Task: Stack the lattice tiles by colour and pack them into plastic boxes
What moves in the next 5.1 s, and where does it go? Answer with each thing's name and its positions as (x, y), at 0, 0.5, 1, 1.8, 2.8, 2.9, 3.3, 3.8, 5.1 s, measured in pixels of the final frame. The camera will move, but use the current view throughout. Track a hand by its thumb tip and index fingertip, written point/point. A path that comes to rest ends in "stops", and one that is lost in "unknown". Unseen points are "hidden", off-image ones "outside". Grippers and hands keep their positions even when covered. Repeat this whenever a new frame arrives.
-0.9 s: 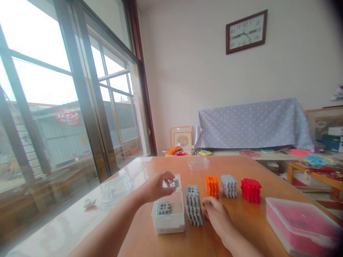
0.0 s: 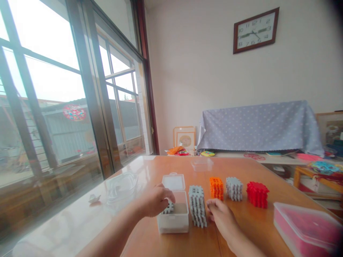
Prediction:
grey lattice tile: (196, 190) (196, 190) (196, 190) (177, 189) (183, 207) (184, 207) (184, 207) (184, 207) hidden
grey lattice tile: hidden hidden hidden (195, 191) (195, 191) (195, 191) (195, 191) (183, 183) (171, 206)
left hand: (164, 203)/(175, 205) (171, 201)/(178, 199) (196, 200)/(198, 183) (178, 197)/(179, 189) (177, 206)/(182, 211) (176, 204)/(182, 208) (195, 202)/(198, 186) (187, 191)/(190, 181) (176, 195)/(182, 194)

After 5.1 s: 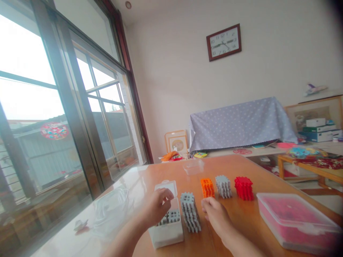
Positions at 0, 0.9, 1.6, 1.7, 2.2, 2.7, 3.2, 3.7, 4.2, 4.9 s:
grey lattice tile: (187, 197) (174, 191) (173, 215) (173, 216) (173, 216) (173, 216) (173, 216) hidden hidden hidden
grey lattice tile: hidden (188, 198) (188, 198) (188, 198) (188, 198) (186, 198) (165, 202) (168, 214) hidden hidden
left hand: (167, 204)/(173, 202) (176, 200)/(177, 189) (165, 217)/(171, 211) (166, 216)/(173, 218) (174, 202)/(177, 195) (186, 207)/(187, 194) (167, 207)/(168, 200) (169, 218)/(172, 213) (173, 209)/(173, 215) (188, 211)/(189, 193)

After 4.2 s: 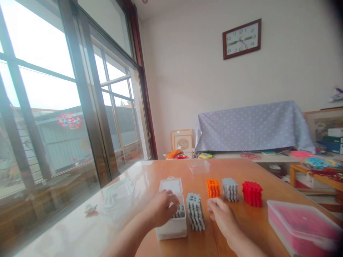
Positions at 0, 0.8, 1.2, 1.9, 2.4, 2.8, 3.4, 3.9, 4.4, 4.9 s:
grey lattice tile: (193, 198) (193, 198) (190, 196) (173, 198) (164, 212) (166, 211) hidden hidden hidden hidden
grey lattice tile: hidden hidden hidden (193, 200) (193, 200) (193, 200) (193, 200) (184, 194) (175, 207) (180, 210)
left hand: (178, 205)/(179, 210) (194, 208)/(196, 191) (189, 208)/(192, 193) (173, 206)/(174, 195) (163, 212)/(166, 214) (164, 212)/(159, 223) (194, 213)/(195, 193) (186, 203)/(187, 192) (173, 213)/(177, 205) unknown

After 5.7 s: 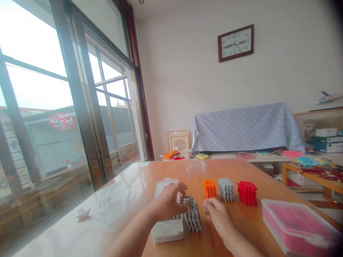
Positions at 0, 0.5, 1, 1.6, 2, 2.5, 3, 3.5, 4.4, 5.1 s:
grey lattice tile: (185, 200) (161, 207) (164, 212) hidden hidden hidden hidden hidden hidden hidden
grey lattice tile: hidden (191, 204) (191, 204) (191, 204) (188, 200) (168, 205) (175, 209) hidden hidden hidden
grey lattice tile: hidden hidden hidden hidden hidden (191, 205) (191, 205) (191, 205) (161, 205) (162, 211)
left hand: (186, 211)/(186, 194) (160, 216)/(163, 206) (161, 214)/(163, 219) (185, 213)/(187, 198) (189, 209)/(190, 196) (170, 213)/(172, 206) (170, 212)/(175, 217) (182, 207)/(186, 200) (162, 210)/(164, 199) (160, 212)/(166, 210)

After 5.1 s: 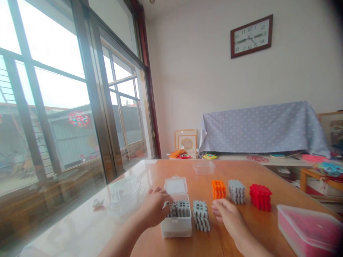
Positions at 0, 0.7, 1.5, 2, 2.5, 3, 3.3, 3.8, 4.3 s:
grey lattice tile: (200, 206) (200, 205) (180, 206) (184, 204) hidden hidden hidden hidden hidden
grey lattice tile: hidden hidden (200, 207) (200, 207) (202, 207) (171, 195) (169, 204) (172, 204) (172, 204)
left hand: (169, 207)/(175, 207) (200, 214)/(200, 198) (178, 207)/(183, 207) (187, 206)/(191, 202) (204, 220)/(206, 204) (172, 202)/(174, 193) (170, 210)/(172, 205) (167, 206)/(171, 208) (174, 205)/(178, 202)

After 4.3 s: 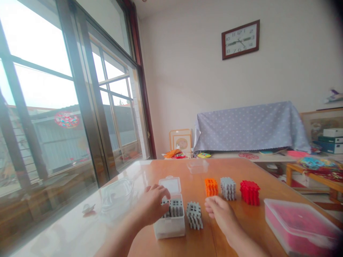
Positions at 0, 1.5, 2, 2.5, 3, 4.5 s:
grey lattice tile: (193, 208) (174, 191) (171, 205) (174, 210) stops
grey lattice tile: hidden (194, 210) (194, 210) (194, 210) (194, 210) (207, 215)
left hand: (167, 206)/(171, 202) (173, 199)/(175, 191) (171, 207)/(176, 208) (158, 197)/(160, 192) (149, 206)/(152, 203) (160, 214)/(166, 219)
right hand: (206, 198)/(206, 205) (207, 197)/(206, 204) (206, 199)/(205, 204) (201, 204)/(201, 197) (196, 229)/(198, 196) (212, 238)/(207, 205)

